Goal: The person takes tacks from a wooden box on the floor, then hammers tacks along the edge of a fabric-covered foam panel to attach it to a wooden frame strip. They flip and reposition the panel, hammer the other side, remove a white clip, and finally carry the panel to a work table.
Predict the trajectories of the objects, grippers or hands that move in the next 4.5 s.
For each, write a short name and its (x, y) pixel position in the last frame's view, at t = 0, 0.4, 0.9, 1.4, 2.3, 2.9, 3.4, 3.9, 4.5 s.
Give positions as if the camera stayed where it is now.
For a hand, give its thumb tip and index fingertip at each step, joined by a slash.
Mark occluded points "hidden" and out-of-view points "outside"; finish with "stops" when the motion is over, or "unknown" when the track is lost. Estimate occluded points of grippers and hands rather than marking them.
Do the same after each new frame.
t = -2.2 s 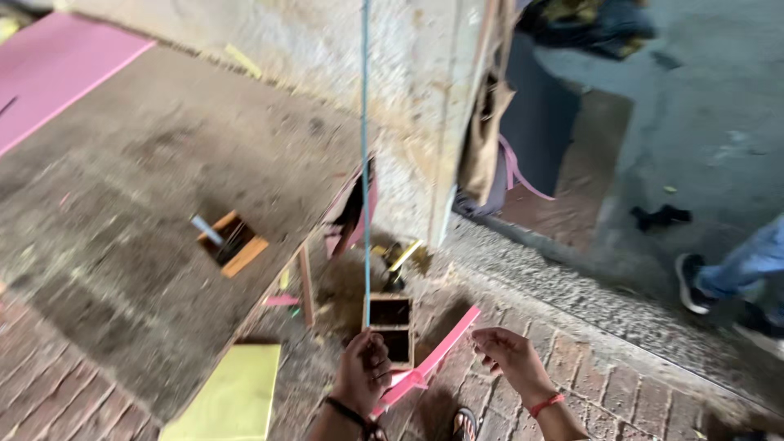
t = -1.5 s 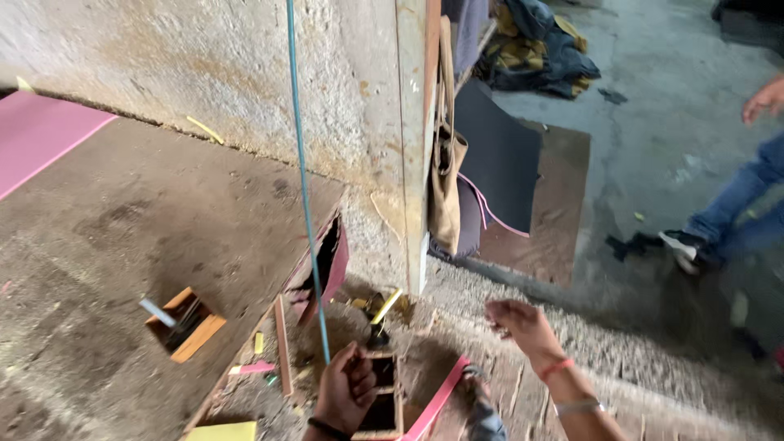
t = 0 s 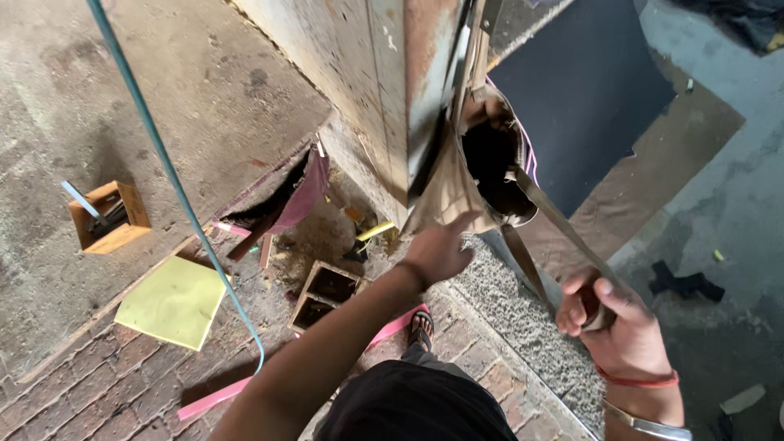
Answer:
wooden-handled hammer: hidden hidden hidden hidden hidden (565, 339) outside outside outside
beige cloth tool bag: (475, 172) (469, 179) (449, 190) (454, 185) (455, 182) (477, 167) (477, 167) hidden hidden
left hand: (469, 252)/(475, 212) (446, 241)/(446, 241) (409, 243)/(409, 237) (405, 252)/(405, 246) (409, 255)/(409, 249) (451, 264)/(464, 267) outside outside outside
right hand: (609, 285)/(573, 289) (557, 248)/(563, 217) (451, 169)/(470, 153) (491, 220)/(492, 201) (460, 213)/(439, 207) outside/(660, 426) outside outside outside

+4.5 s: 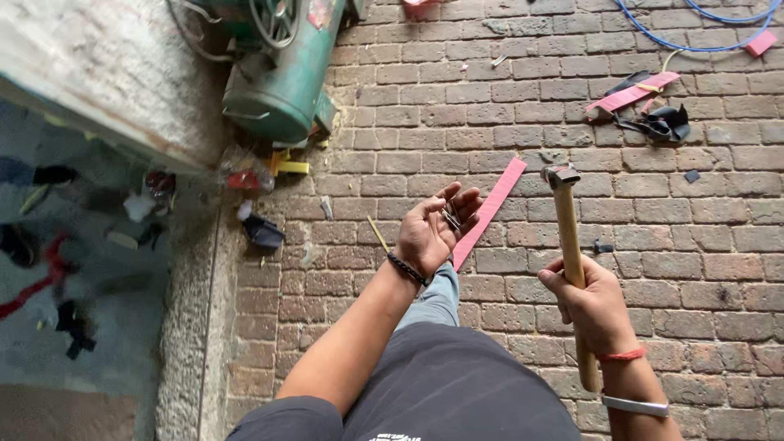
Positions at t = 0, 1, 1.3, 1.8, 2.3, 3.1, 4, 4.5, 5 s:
wooden-handled hammer: (573, 269) outside outside outside outside outside outside outside outside
bunch of steel nails: (451, 218) outside outside outside outside hidden hidden hidden outside
left hand: (441, 202)/(457, 187) outside outside outside outside outside outside outside outside
right hand: (541, 273)/(547, 277) outside outside outside outside outside outside outside outside

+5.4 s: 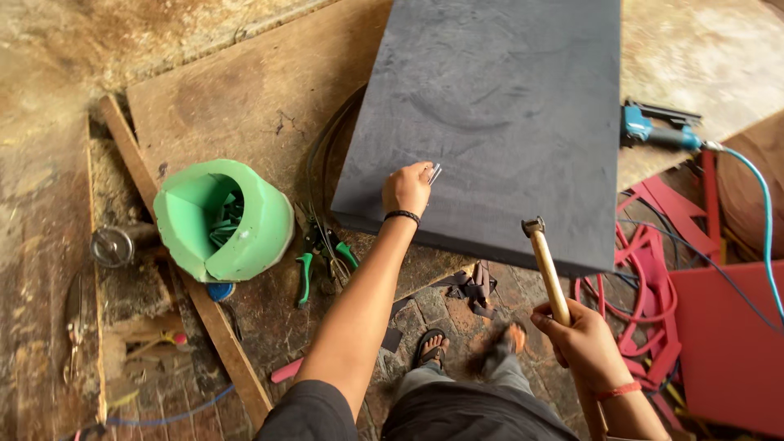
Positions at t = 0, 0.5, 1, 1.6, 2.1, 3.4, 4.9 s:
wooden-handled hammer: (557, 300) (506, 200) (470, 199) (463, 178) (289, 337) outside outside
bunch of steel nails: (434, 173) (397, 161) (397, 161) (397, 161) (397, 161) hidden hidden
long silver trim strip: hidden hidden (296, 241) (291, 201) (257, 384) outside outside
left hand: (430, 171)/(428, 167) (327, 205)/(329, 204) (322, 297)/(319, 306) (331, 255)/(335, 257) outside outside outside
right hand: (536, 316)/(537, 317) (485, 208)/(486, 211) (452, 211)/(457, 212) (443, 188)/(449, 189) (339, 364)/(319, 349) outside outside

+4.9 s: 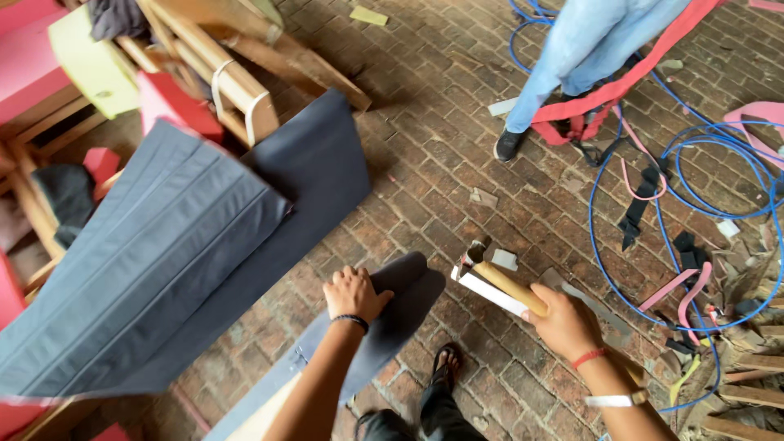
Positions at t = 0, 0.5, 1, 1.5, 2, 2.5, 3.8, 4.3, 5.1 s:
wooden-handled hammer: (539, 306) (592, 280) (484, 240) (464, 244) (467, 247) (467, 247) (488, 297) (489, 286) (494, 280)
long silver trim strip: (539, 309) (573, 265) (474, 235) (453, 248) (453, 245) (455, 243) (458, 247) (463, 243) (464, 244)
grey upholstered armrest panel: (337, 355) (349, 337) (364, 330) (368, 323) stops
left hand: (392, 294)/(360, 275) (441, 263)/(423, 247) (415, 315)/(418, 313) (424, 291)/(422, 291) (430, 284)/(430, 278) (427, 286)/(428, 281) (435, 282)/(438, 275) stops
right hand: (520, 311)/(531, 290) (593, 290)/(600, 280) (483, 248)/(481, 241) (463, 254)/(462, 250) (465, 258)/(467, 252) (465, 259)/(468, 254) (486, 299)/(491, 309) (484, 284)/(487, 294) (491, 287)/(492, 299)

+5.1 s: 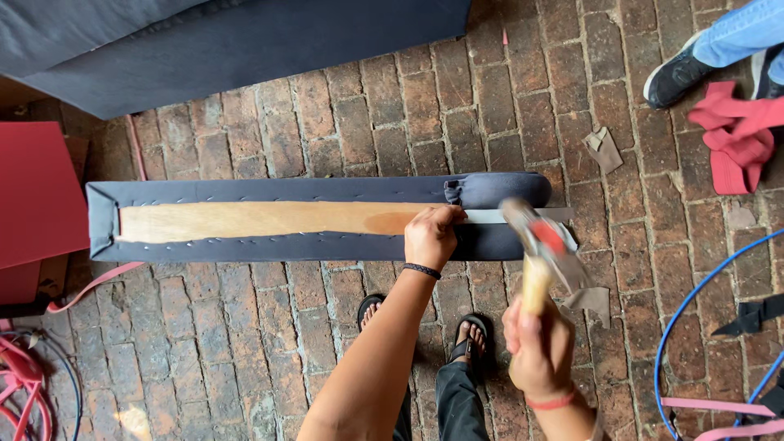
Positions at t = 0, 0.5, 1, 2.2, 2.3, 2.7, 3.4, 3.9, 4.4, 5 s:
wooden-handled hammer: (534, 294) (509, 303) (513, 274) (582, 376) (506, 277) (508, 269) (518, 262) (504, 276) (531, 293) (527, 284)
long silver trim strip: (539, 214) (501, 205) (501, 205) (501, 205) (501, 205) (501, 205) (501, 205) (501, 205) (501, 205) (563, 214)
grey upholstered armrest panel: (321, 219) (322, 214) (318, 212) (325, 208) (326, 206) (321, 205) (320, 205) (323, 208) (329, 220) (429, 234)
left hand: (447, 219)/(459, 214) (411, 210)/(420, 197) (417, 207)/(425, 199) (425, 204)/(430, 197) (429, 203)/(429, 196) (427, 203)/(430, 195) (430, 203)/(433, 197) (430, 208)/(432, 207) (435, 226)/(437, 224) (530, 222)/(500, 196)
right hand: (521, 302)/(508, 314) (501, 287)/(493, 304) (510, 283)/(503, 306) (523, 299)/(521, 287) (507, 286)/(507, 276) (500, 273)/(502, 285) (510, 269)/(504, 282) (505, 271)/(500, 294) (505, 285)/(508, 296) (537, 254)/(526, 260)

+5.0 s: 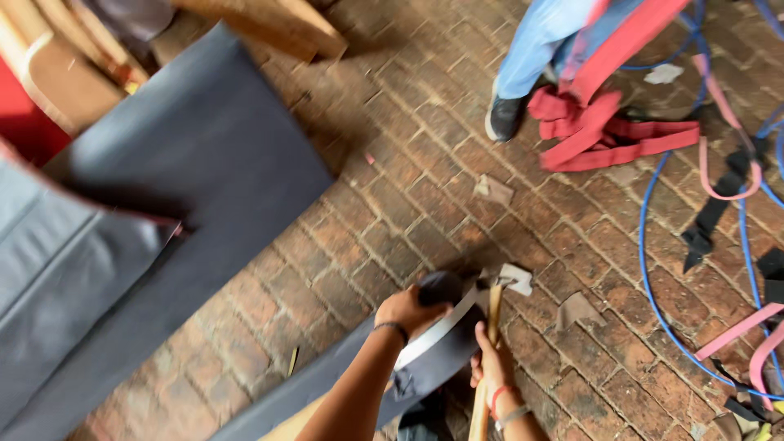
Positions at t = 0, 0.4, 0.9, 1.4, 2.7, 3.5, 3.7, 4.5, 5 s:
wooden-handled hammer: (489, 355) (470, 375) outside outside outside outside outside hidden hidden
long silver trim strip: (441, 327) (436, 363) outside hidden hidden hidden hidden hidden hidden
grey upholstered armrest panel: (380, 374) (403, 397) hidden hidden hidden hidden hidden hidden hidden
left hand: (450, 310)/(419, 297) (418, 339)/(393, 321) outside outside outside outside outside unknown
right hand: (478, 324)/(476, 332) (455, 359)/(468, 340) outside outside outside outside outside unknown

